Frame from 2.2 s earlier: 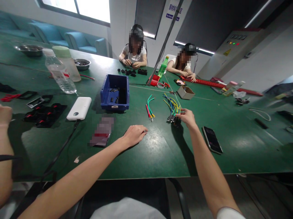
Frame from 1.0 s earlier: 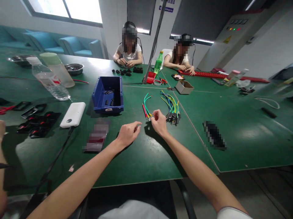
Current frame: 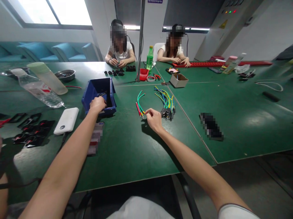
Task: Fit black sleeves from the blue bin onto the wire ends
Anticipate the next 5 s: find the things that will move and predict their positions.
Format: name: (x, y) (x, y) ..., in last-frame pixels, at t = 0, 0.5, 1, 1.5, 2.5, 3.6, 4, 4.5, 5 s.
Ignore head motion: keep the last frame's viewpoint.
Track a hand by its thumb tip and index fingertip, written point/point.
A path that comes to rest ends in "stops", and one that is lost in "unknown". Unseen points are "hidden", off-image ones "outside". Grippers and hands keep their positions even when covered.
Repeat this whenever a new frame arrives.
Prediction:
yellow-green wire: (139, 103) (139, 103) (139, 103) (139, 103) (141, 108) (143, 102) (143, 103) (145, 102) (148, 104)
black sleeve: hidden hidden (108, 100) (136, 133) (134, 131) (133, 128) (131, 128) (129, 126) (127, 125)
left hand: (107, 107)/(105, 103) (104, 103)/(104, 101) (108, 100)/(109, 97) (136, 133)/(140, 133) (135, 132)/(137, 131) (135, 130)/(137, 129) (135, 129)/(136, 127) (132, 126)/(133, 126) (131, 124)/(132, 122)
right hand: (149, 115)/(145, 115) (148, 114)/(146, 113) (148, 114)/(146, 111) (144, 113)/(143, 112) (144, 116)/(147, 120) (143, 111)/(142, 110) (142, 112)/(142, 112) (141, 114)/(142, 112) (138, 117)/(141, 115)

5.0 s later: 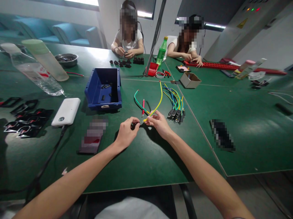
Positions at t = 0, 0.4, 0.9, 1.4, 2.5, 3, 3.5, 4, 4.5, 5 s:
yellow-green wire: (159, 104) (163, 106) (165, 110) (163, 111) (163, 110) (164, 110) (163, 110) (163, 110) (161, 111) (160, 113)
black sleeve: (134, 125) (133, 123) (133, 123) (133, 122) (123, 117) (125, 119) (127, 121) (129, 123) (130, 124) (133, 124)
left hand: (139, 125)/(140, 123) (139, 123)/(140, 122) (138, 122)/(139, 121) (138, 122)/(139, 120) (124, 119)/(126, 117) (124, 123)/(126, 122) (124, 123)/(125, 121) (131, 124)/(133, 123) (134, 125)/(134, 124) (137, 125)/(136, 125)
right hand: (148, 118)/(150, 115) (147, 118)/(150, 116) (146, 119)/(149, 119) (147, 120)/(149, 119) (147, 119)/(149, 118) (147, 118)/(149, 117) (148, 118)/(150, 117) (147, 119)/(149, 118) (144, 122)/(146, 120) (145, 123)/(146, 121)

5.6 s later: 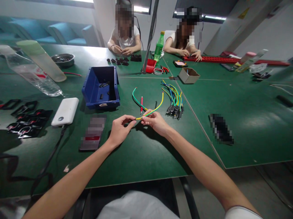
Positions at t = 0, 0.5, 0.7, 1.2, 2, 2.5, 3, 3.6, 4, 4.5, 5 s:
yellow-green wire: (155, 109) (159, 107) (155, 110) (155, 111) (154, 113) (165, 109) (164, 107) (164, 109) (163, 109) stops
right hand: (143, 118)/(145, 117) (141, 120)/(143, 118) (141, 120)/(143, 119) (142, 121)/(143, 119) (140, 122)/(142, 121) (141, 122)/(142, 119) (142, 119)/(144, 119) (140, 121)/(142, 120) (142, 120)/(142, 119) (140, 121)/(140, 120) (139, 121)/(139, 121)

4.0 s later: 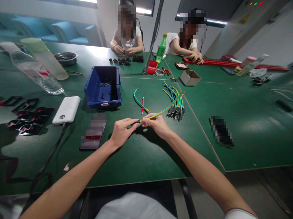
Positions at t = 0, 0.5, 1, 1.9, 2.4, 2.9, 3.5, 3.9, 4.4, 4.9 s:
yellow-green wire: (165, 110) (163, 110) (163, 110) (162, 110) (162, 110) (158, 107) (161, 104) (162, 101) (172, 102) (192, 92)
black sleeve: (136, 122) (137, 123) (137, 123) (136, 123) (136, 124) (137, 121) (141, 121) (141, 122) (151, 120) (180, 112)
right hand: (144, 120)/(143, 120) (142, 121)/(142, 121) (141, 122)/(141, 121) (140, 123)/(140, 122) (140, 124)/(140, 122) (148, 112)/(148, 108) (152, 110)/(156, 101) (152, 110)/(158, 99) (163, 107)/(172, 97) (183, 100)/(189, 95)

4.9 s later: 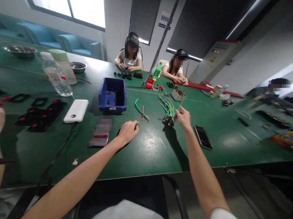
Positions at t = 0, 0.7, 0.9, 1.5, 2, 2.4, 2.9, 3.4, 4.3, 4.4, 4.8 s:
yellow-green wire: (181, 105) (169, 105) (170, 105) hidden hidden hidden hidden hidden hidden hidden hidden
yellow-green wire: (138, 109) (138, 109) (138, 109) (138, 109) (138, 109) (138, 109) (147, 108) (154, 101) (160, 103) (161, 103) (159, 105)
black sleeve: hidden hidden hidden hidden hidden hidden hidden hidden (143, 118) (144, 125) (139, 127)
left hand: (137, 127)/(139, 125) (138, 127)/(140, 126) (138, 127)/(140, 126) (139, 126)/(140, 126) (139, 127)/(141, 127) (126, 106)/(126, 102) (113, 102)/(113, 100) (114, 102)/(115, 100) (144, 120)/(142, 121) (146, 128)/(144, 128) (143, 129)/(144, 127)
right hand: (175, 110)/(179, 107) (169, 110)/(171, 109) (171, 110)/(172, 109) (161, 110)/(160, 109) (144, 116)/(147, 111) (145, 116)/(146, 116) (151, 111)/(150, 113) (151, 110)/(150, 113) unknown

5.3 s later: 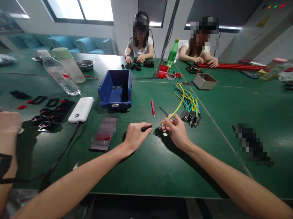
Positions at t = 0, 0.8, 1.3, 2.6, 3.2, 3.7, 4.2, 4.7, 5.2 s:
yellow-green wire: (180, 104) (189, 109) (185, 110) (183, 109) (180, 111) (176, 116) (177, 114) (172, 117) (180, 112)
black sleeve: (146, 128) (147, 128) (147, 128) (150, 129) (149, 130) (148, 127) (149, 129) (150, 129) (152, 124)
right hand: (165, 119)/(167, 118) (164, 121)/(167, 121) (162, 123)/(165, 121) (158, 125)/(161, 124) (158, 125)/(160, 125) (161, 122)/(162, 120) (159, 123)/(161, 122) unknown

